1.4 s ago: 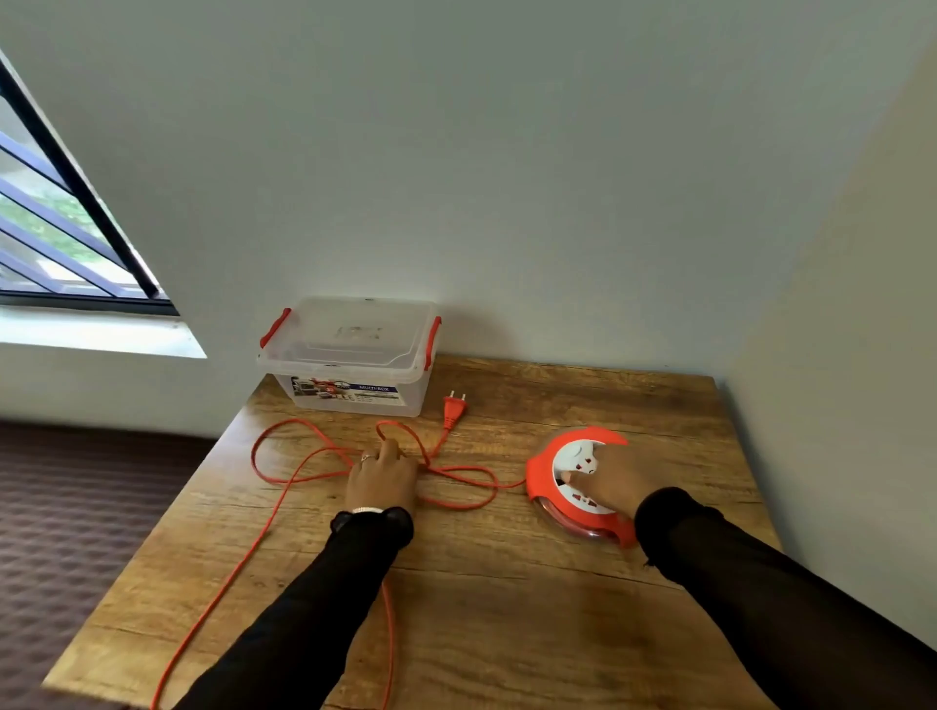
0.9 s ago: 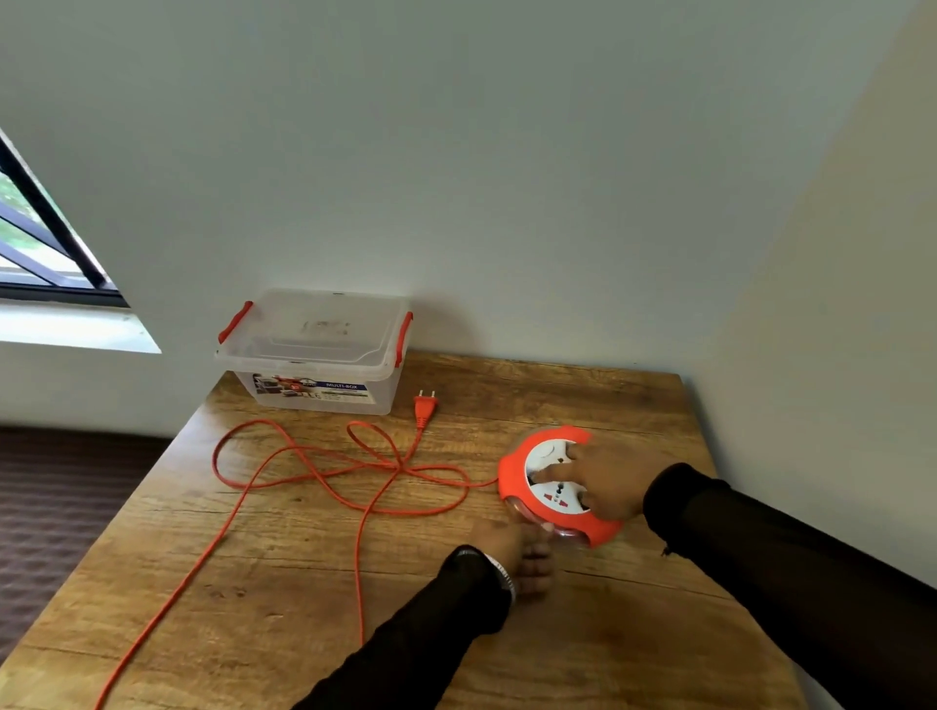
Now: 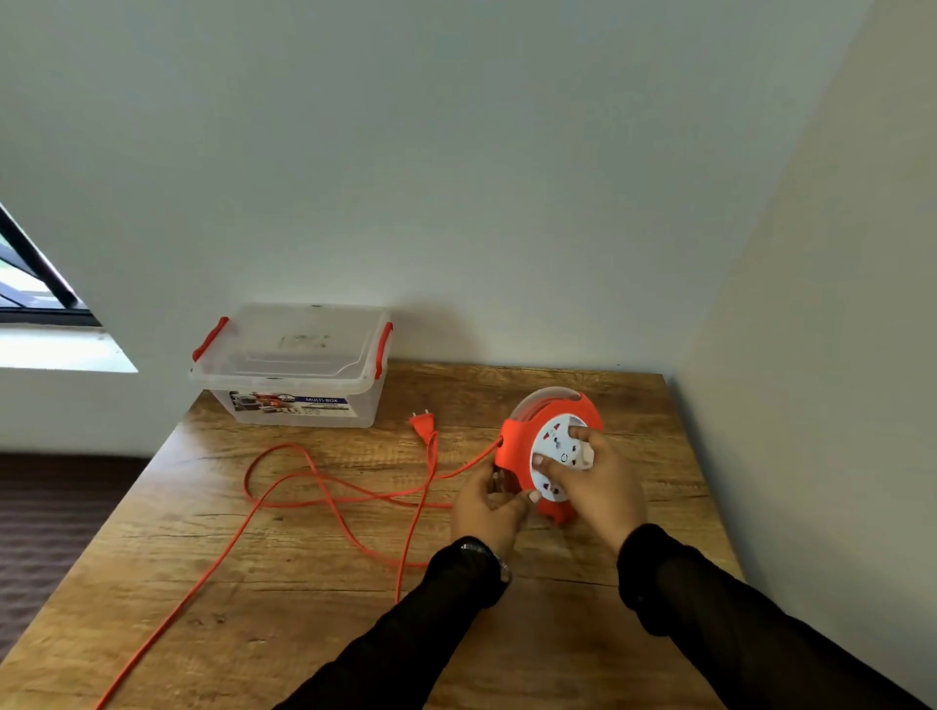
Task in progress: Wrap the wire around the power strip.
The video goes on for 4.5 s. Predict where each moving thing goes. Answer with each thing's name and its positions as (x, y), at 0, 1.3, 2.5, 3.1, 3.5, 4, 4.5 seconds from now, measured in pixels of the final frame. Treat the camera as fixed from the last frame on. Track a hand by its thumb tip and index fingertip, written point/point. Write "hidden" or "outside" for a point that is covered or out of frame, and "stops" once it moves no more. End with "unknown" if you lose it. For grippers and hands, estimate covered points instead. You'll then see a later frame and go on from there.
round orange and white power strip reel: (555, 454) (533, 481) (568, 468) (576, 452) (576, 442) (583, 469) (566, 459)
orange power cord with plug: (426, 492) (422, 536) (461, 499) (444, 517) (456, 522) (379, 466) (433, 485)
left hand: (538, 494)/(525, 464) (505, 466)/(503, 428) (492, 433)/(488, 438) (426, 452)/(434, 457) (462, 493)/(455, 497) (365, 367)/(370, 365) (557, 502)/(533, 502)
right hand: (533, 454)/(565, 425) (552, 505)/(501, 469) (560, 486)/(558, 429) (567, 476)/(570, 417) (563, 463)/(566, 406) (586, 486)/(565, 433) (555, 477)/(552, 421)

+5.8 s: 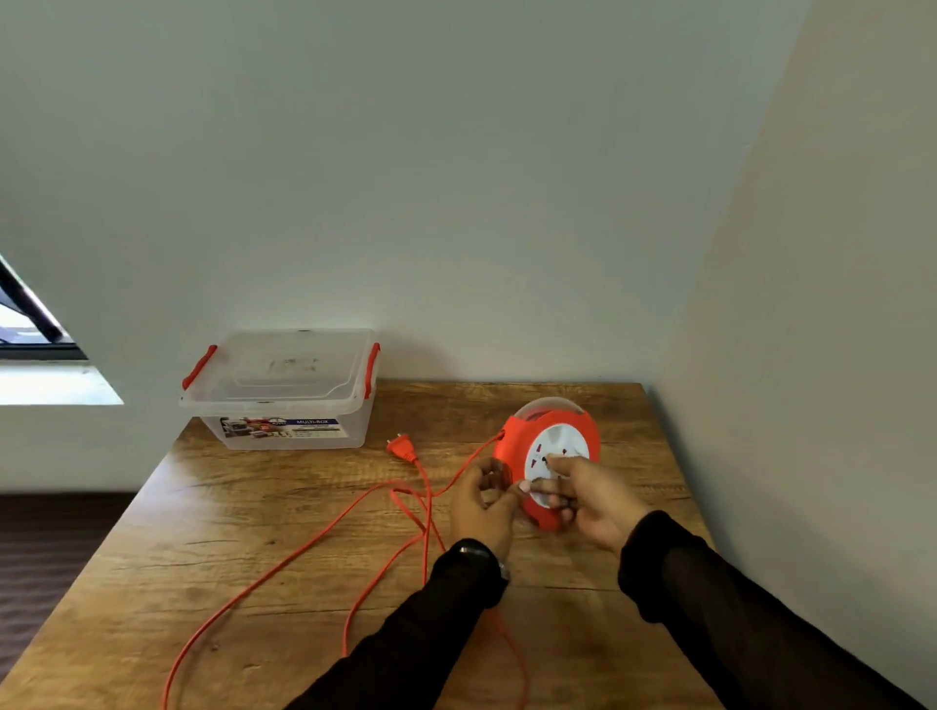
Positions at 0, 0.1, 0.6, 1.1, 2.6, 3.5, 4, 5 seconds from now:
round orange and white power strip reel: (550, 461) (547, 466) (539, 467) (543, 464) (562, 469) (573, 464) (548, 458) (562, 476)
orange power cord with plug: (427, 505) (424, 499) (460, 514) (461, 529) (420, 463) (378, 442) (435, 453) (437, 456)
left hand: (526, 487)/(508, 467) (517, 474)/(505, 448) (523, 443)/(522, 417) (516, 454)/(511, 426) (500, 456)/(472, 459) (334, 353)/(323, 349) (537, 505)/(518, 502) (512, 468)/(513, 473)
right hand: (549, 458)/(542, 467) (549, 475)/(553, 486) (538, 494)/(514, 442) (537, 493)/(512, 438) (542, 484)/(558, 434) (576, 485)/(556, 436) (538, 481)/(536, 425) (552, 500)/(552, 446)

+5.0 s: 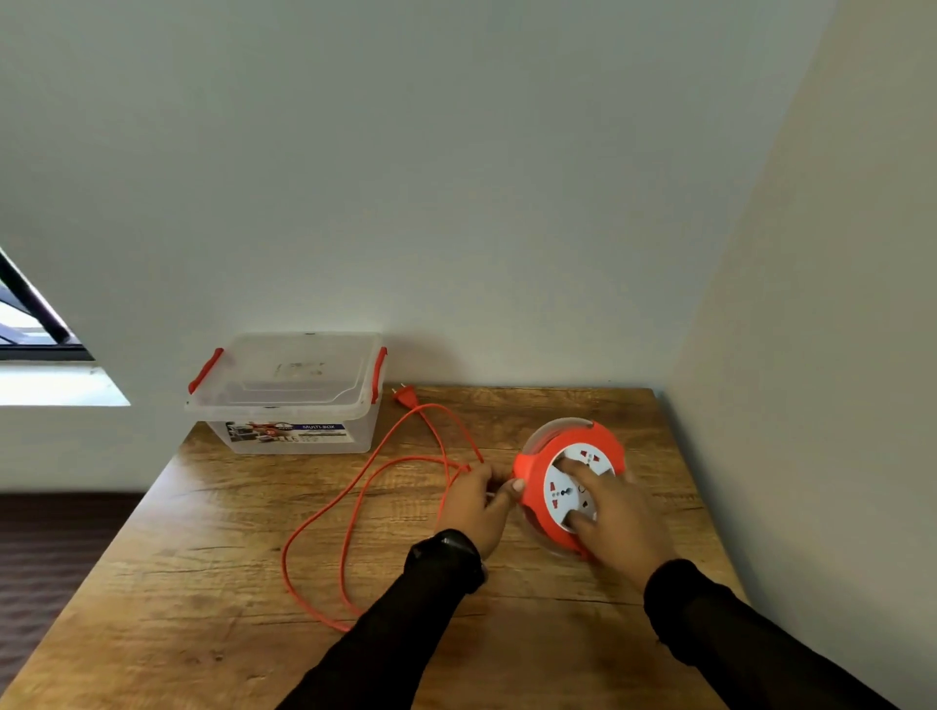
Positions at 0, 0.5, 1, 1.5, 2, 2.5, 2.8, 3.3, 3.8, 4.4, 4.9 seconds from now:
round orange and white power strip reel: (572, 485) (558, 515) (565, 521) (584, 503) (584, 504) (588, 496) (601, 491) (604, 474) (589, 466) (571, 486) (573, 483)
orange power cord with plug: (445, 464) (444, 465) (446, 465) (441, 462) (442, 464) (442, 464) (442, 456) (452, 449) (454, 441) stops
left hand: (522, 477)/(522, 482) (495, 504)/(493, 518) (504, 523)/(500, 531) (483, 513)/(482, 520) (561, 526)/(552, 528) (581, 514)/(552, 492) (575, 497)/(571, 470) (574, 497)/(565, 462) (567, 507)/(545, 475) (544, 477)/(546, 442) (546, 477)/(536, 445)
right hand: (562, 510)/(562, 455) (562, 530)/(545, 476) (520, 557)/(542, 457) (528, 525)/(571, 439) (582, 505)/(580, 466) (596, 509)/(568, 474) (590, 513)/(587, 454) (577, 482)/(616, 448) (585, 477)/(574, 480) (602, 515)/(547, 471) (569, 512)/(537, 461)

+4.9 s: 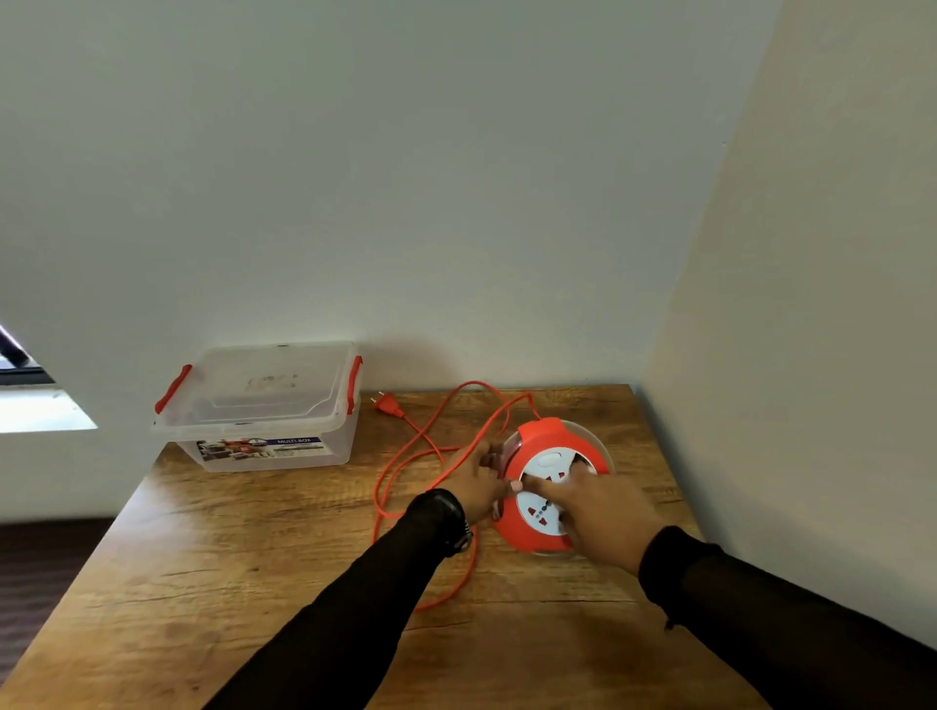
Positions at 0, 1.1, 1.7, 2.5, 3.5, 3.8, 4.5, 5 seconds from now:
round orange and white power strip reel: (552, 485) (537, 477) (533, 494) (557, 475) (551, 474) (559, 483) (564, 479) (567, 477)
orange power cord with plug: (438, 452) (437, 450) (421, 432) (436, 450) (433, 446) (420, 433) (435, 449) (427, 447)
left hand: (524, 480)/(514, 449) (507, 499)/(493, 474) (511, 471)/(509, 448) (529, 499)/(508, 474) (523, 470)/(517, 434) (532, 463)/(542, 428) (534, 488)/(516, 461) (536, 499)/(517, 475)
right hand: (550, 513)/(516, 464) (536, 482)/(528, 493) (533, 516)/(500, 458) (531, 485)/(563, 445) (562, 521)/(538, 461) (558, 521)/(533, 456) (542, 501)/(556, 447) (540, 483)/(571, 450)

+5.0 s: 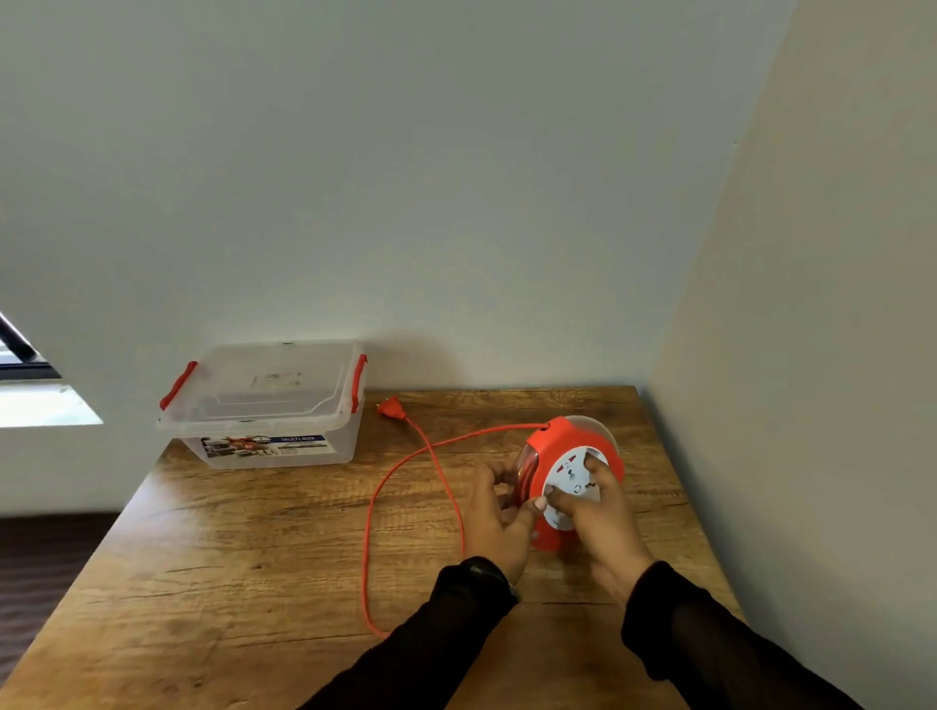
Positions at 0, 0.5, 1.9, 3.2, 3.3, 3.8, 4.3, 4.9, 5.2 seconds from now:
round orange and white power strip reel: (571, 479) (551, 490) (571, 473) (534, 497) (536, 498) (554, 479) (559, 482) (564, 495) (564, 505)
orange power cord with plug: (430, 447) (424, 487) (450, 460) (485, 403) (487, 401) (485, 393) (489, 399) (494, 415) (509, 415)
left hand: (540, 500)/(521, 477) (521, 494)/(502, 468) (541, 481)/(527, 454) (522, 457)/(531, 437) (526, 457)/(534, 434) (525, 456)/(531, 423) (524, 463)/(519, 431) (529, 483)/(529, 453) (538, 483)/(540, 449)
right hand: (544, 485)/(575, 452) (555, 507)/(550, 507) (550, 489)/(567, 435) (566, 528)/(516, 485) (557, 526)/(514, 468) (553, 509)/(527, 458) (555, 500)/(534, 451) (572, 543)/(533, 494) (603, 534)/(566, 533)

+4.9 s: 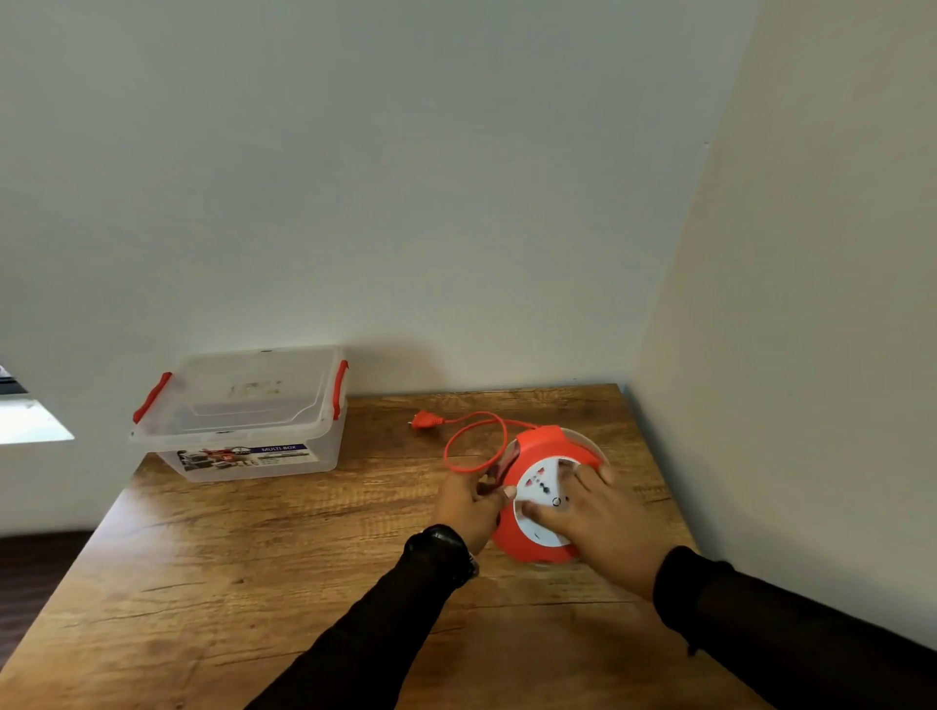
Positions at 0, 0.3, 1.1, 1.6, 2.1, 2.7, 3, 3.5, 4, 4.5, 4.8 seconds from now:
round orange and white power strip reel: (549, 495) (550, 505) (544, 506) (553, 487) (549, 501) (554, 477) (560, 459) (537, 478) (527, 494) (537, 474) (553, 467)
orange power cord with plug: (477, 417) (493, 417) (490, 439) (499, 425) (394, 444) (406, 461) (459, 483) (446, 455) (468, 423) (448, 458) (474, 438)
left hand: (514, 484)/(513, 455) (523, 484)/(524, 450) (515, 507)/(509, 505) (539, 509)/(511, 505) (403, 437)/(474, 469) (537, 505)/(523, 506) (542, 505)/(528, 480) (507, 483)/(504, 458) (507, 466)/(512, 439) (505, 472)/(492, 445) (523, 458)/(512, 447)
right hand: (558, 543)/(518, 496) (589, 532)/(552, 533) (554, 522)/(512, 485) (542, 495)/(555, 447) (536, 505)/(544, 450) (541, 495)/(554, 442) (566, 450)/(554, 467) (562, 503)/(556, 470) (535, 528)/(500, 472) (514, 493)/(532, 436) (526, 483)/(555, 435)

